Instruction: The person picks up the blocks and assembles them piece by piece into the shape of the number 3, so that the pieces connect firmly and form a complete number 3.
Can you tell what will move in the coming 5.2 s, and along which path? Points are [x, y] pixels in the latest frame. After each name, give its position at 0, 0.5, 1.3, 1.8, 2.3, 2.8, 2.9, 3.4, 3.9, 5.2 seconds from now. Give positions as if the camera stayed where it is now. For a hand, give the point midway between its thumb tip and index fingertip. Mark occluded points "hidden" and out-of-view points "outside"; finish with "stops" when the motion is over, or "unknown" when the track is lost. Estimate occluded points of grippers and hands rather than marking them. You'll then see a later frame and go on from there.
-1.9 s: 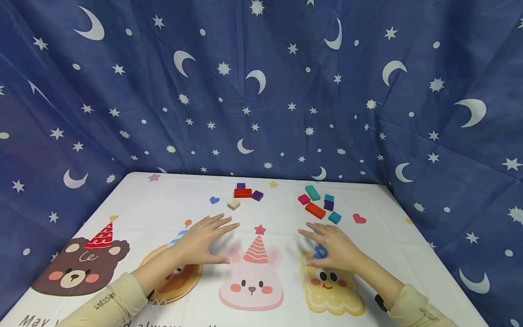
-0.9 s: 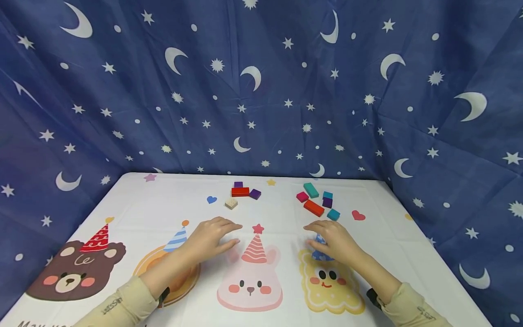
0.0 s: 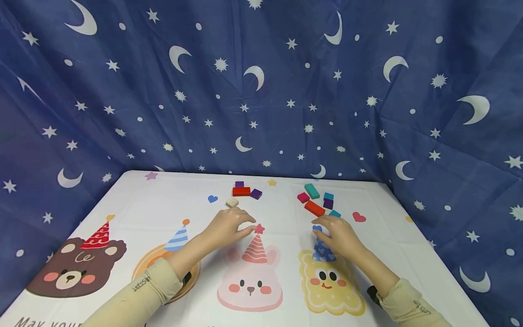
long teal block: [312, 192] [312, 192] [312, 192] [312, 192] [315, 192] [314, 192] [314, 192] [310, 194] [304, 194] [280, 199]
left hand: [255, 225] [269, 215] [295, 199] [308, 183] [317, 183] [311, 194] [310, 194] [304, 193] [299, 191] [276, 200]
right hand: [312, 228] [318, 225] [332, 222] [337, 220] stops

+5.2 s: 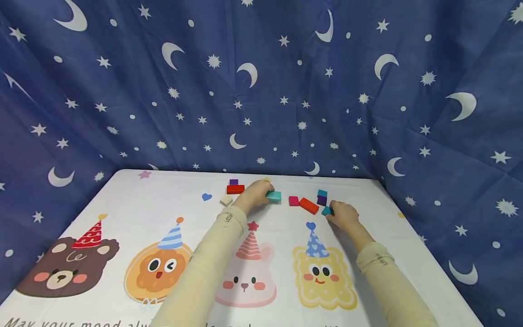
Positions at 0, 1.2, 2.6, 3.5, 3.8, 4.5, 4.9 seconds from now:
long teal block: [273, 195] [243, 197] [236, 212] [246, 217] [248, 220] stops
small blue-teal block: [327, 211] [323, 205] [300, 209] [282, 218] [277, 219] [266, 221] [264, 222]
left hand: [270, 196] [242, 198] [235, 213] [244, 220] [245, 221] stops
right hand: [328, 214] [322, 206] [297, 212] [282, 220] [275, 221] [265, 223] [263, 225]

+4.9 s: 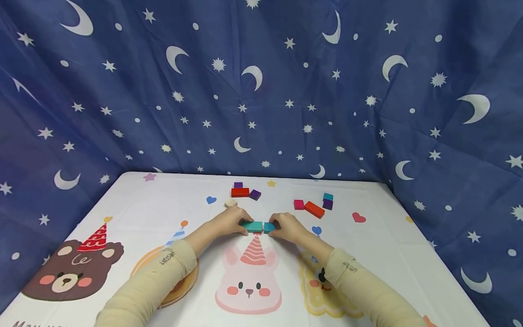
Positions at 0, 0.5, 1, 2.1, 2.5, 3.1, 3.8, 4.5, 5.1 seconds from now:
right hand: [268, 230] [266, 228] [267, 232] [267, 227] [268, 228] [270, 230] [275, 228] [286, 218] [295, 212]

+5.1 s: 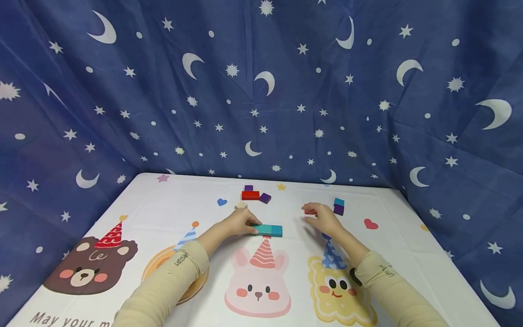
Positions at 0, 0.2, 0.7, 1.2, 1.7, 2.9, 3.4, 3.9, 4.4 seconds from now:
right hand: [303, 213] [305, 212] [315, 209] [324, 207] [333, 206] [339, 208] [340, 210] [340, 212] [343, 215]

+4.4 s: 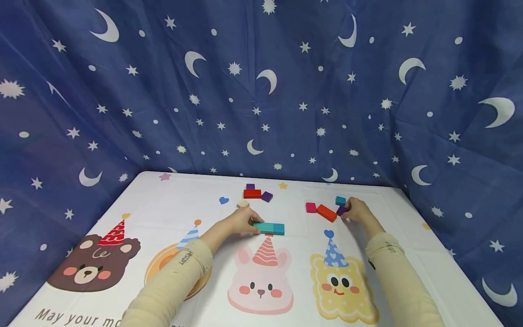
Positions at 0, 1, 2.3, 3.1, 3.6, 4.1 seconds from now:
small purple block: [342, 210] [340, 203] [316, 205] [295, 212] [289, 219] [287, 219]
right hand: [345, 213] [341, 204] [316, 206] [295, 212] [288, 219] [286, 220]

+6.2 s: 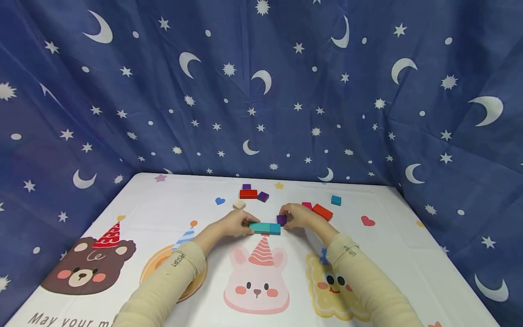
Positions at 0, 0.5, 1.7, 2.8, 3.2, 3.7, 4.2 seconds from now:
right hand: [282, 223] [281, 223] [282, 220] [305, 209] [318, 202] [329, 199] [339, 197]

